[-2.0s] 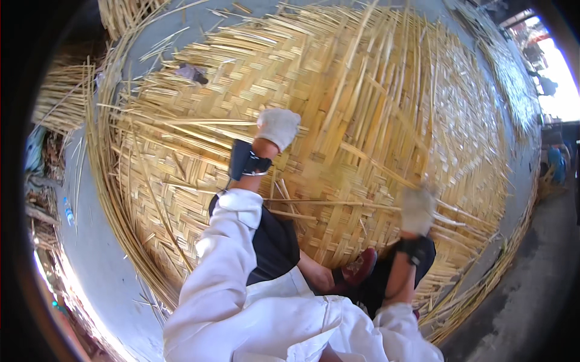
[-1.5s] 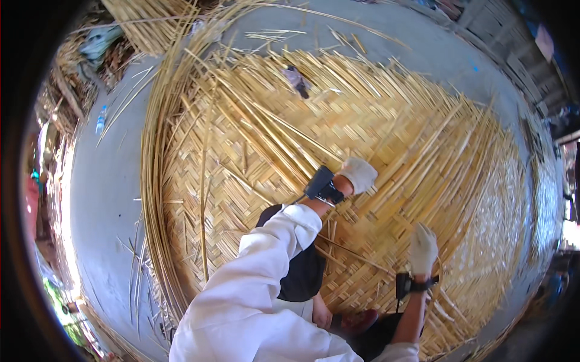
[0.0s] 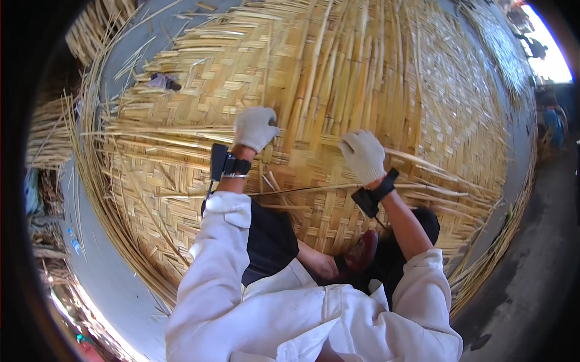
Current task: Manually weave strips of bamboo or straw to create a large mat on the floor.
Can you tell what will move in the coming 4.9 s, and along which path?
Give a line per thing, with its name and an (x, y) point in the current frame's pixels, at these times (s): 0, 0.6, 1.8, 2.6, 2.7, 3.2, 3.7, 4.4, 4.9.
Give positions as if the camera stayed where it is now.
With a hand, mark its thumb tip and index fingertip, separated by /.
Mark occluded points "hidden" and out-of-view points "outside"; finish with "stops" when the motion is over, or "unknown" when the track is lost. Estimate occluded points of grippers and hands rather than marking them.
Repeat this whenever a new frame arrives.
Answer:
thin bamboo weft strip: (399, 155) hidden hidden hidden (434, 172) (408, 155) hidden hidden hidden
yellow bamboo warp strip: hidden (375, 63) hidden hidden (370, 90) (370, 90) (384, 82) (357, 81) (360, 74)
left hand: (278, 130)/(272, 125) (331, 140)/(323, 138) (325, 123)/(312, 131) (331, 126)/(329, 122) (331, 128)/(329, 117) (344, 158)/(344, 133) (366, 131)/(353, 136) (374, 141)/(363, 147) (374, 139)/(360, 145)
right hand: (343, 144)/(346, 142) (365, 109)/(358, 109) (332, 113)/(340, 116) (380, 138)/(380, 131) (381, 146)/(379, 141) (423, 155)/(423, 149) (383, 129)/(381, 124) (385, 114)/(384, 113) (380, 120)/(379, 119)

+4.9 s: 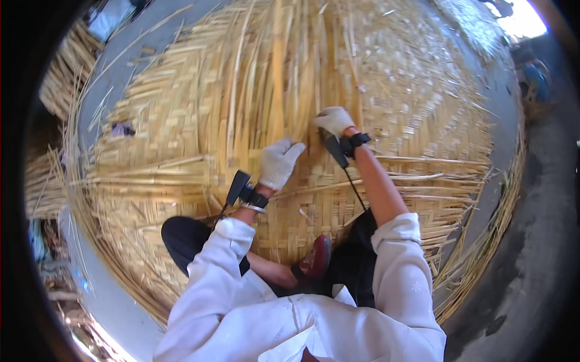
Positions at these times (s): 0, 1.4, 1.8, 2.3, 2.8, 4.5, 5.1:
yellow bamboo warp strip: (278, 81) (287, 86) (297, 80) hidden hidden hidden hidden
bunch of bamboo warp strips: hidden hidden hidden hidden (356, 87) (364, 81) (334, 93)
left hand: (301, 145)/(291, 154) (300, 140)/(296, 146) (300, 149)/(298, 138) (294, 173)/(294, 147) (334, 144)/(324, 147) (330, 141)/(327, 147) (329, 162)/(325, 143)
right hand: (317, 121)/(318, 120) (313, 133)/(314, 127) (328, 151)/(330, 149) (342, 149)/(343, 146) (367, 145)/(370, 143) (346, 146)/(344, 141) (372, 151)/(371, 149)

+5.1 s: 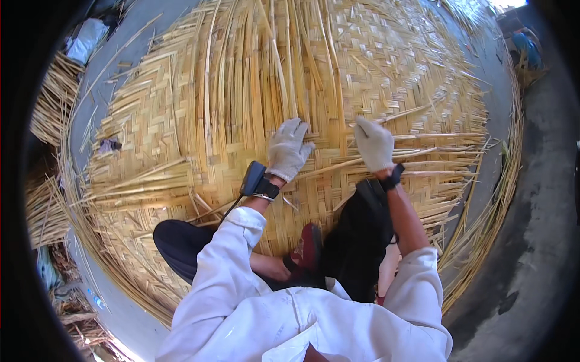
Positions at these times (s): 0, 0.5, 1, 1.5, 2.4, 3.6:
left hand: (312, 146)/(305, 126) (319, 154)/(310, 130) (315, 158)/(312, 136) (269, 193)/(264, 173) (167, 305)/(164, 309) (164, 309)/(166, 308)
right hand: (356, 129)/(354, 127) (349, 119)/(358, 120) (365, 127)/(372, 123) (336, 144)/(342, 145) (446, 112)/(441, 113) (443, 117)/(438, 117)

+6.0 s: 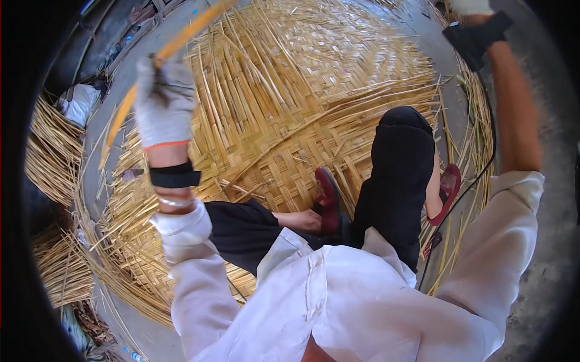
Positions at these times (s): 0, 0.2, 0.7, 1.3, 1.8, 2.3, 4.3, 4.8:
long flat bamboo strip: (172, 47) (249, 77) (217, 134) (266, 101) (296, 82) (211, 12) hidden hidden
bunch of bamboo warp strips: hidden hidden hidden hidden hidden hidden (282, 35) (274, 47)
left hand: (147, 60)/(163, 51) (232, 81)/(232, 80) (240, 116)/(237, 109) (265, 90)/(276, 86) (289, 74)/(294, 71) (236, 25)/(234, 28) (257, 99)/(249, 99) (270, 90)/(262, 100)
right hand: outside (394, 19)/(391, 11) (264, 106)/(268, 105) (307, 107)/(309, 94) (367, 54)/(360, 17) outside (268, 103)/(269, 105) (280, 83)/(280, 87)

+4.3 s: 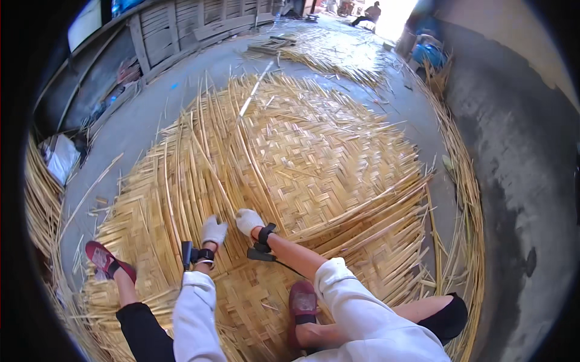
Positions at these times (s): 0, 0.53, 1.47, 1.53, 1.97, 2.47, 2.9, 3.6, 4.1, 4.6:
long flat bamboo strip: hidden hidden hidden hidden hidden hidden (228, 219) (233, 245) (240, 241) (243, 239)
bunch of bamboo warp strips: (241, 145) (229, 168) (256, 168) (253, 174) (247, 174) (255, 176) (245, 176) hidden hidden hidden
bunch of pale bamboo strips: hidden (211, 178) (227, 194) (225, 195) (222, 201) (218, 194) (210, 193) hidden hidden hidden
left hand: (216, 229)/(209, 226) (227, 223)/(221, 231) (235, 226)/(231, 226) (234, 226)/(230, 227) (235, 231)/(235, 230) (212, 213)/(232, 215) (203, 219)/(209, 216) (169, 249)/(175, 249) (158, 260)/(166, 258) (181, 250)/(186, 249)
right hand: (231, 228)/(232, 229) (238, 213)/(239, 217) (267, 197)/(267, 200) (266, 204)/(267, 207) (260, 206)/(259, 210) (269, 213)/(268, 209) (272, 215)/(276, 213) (277, 220)/(281, 217) (276, 220)/(279, 216) (272, 225)/(277, 223)

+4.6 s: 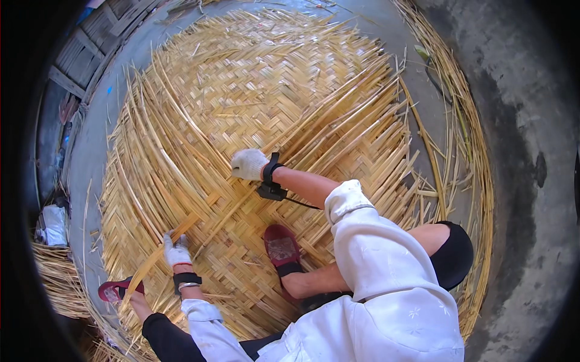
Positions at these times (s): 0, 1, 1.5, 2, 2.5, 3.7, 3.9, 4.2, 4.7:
long flat bamboo strip: (212, 199) (201, 226) (173, 250) hidden hidden (170, 253) (170, 267) (157, 271) hidden
yellow bamboo warp strip: hidden hidden hidden (151, 195) (165, 189) (138, 214) (133, 233) (133, 233) (128, 234)
left hand: (164, 236)/(168, 232) (195, 227)/(197, 230) (128, 288)/(129, 279) (122, 265)/(118, 256) (177, 209)/(176, 214) (163, 258)/(162, 257) (171, 258)/(171, 260) (151, 270)/(153, 266) (160, 252)/(156, 251)
right hand: (232, 173)/(237, 169) (229, 201)/(222, 196) (208, 222)/(199, 215) (176, 224)/(183, 219) (182, 212)/(191, 216) (197, 229)/(190, 220) (204, 235)/(197, 230) (181, 260)/(176, 253) (167, 238)/(175, 236)

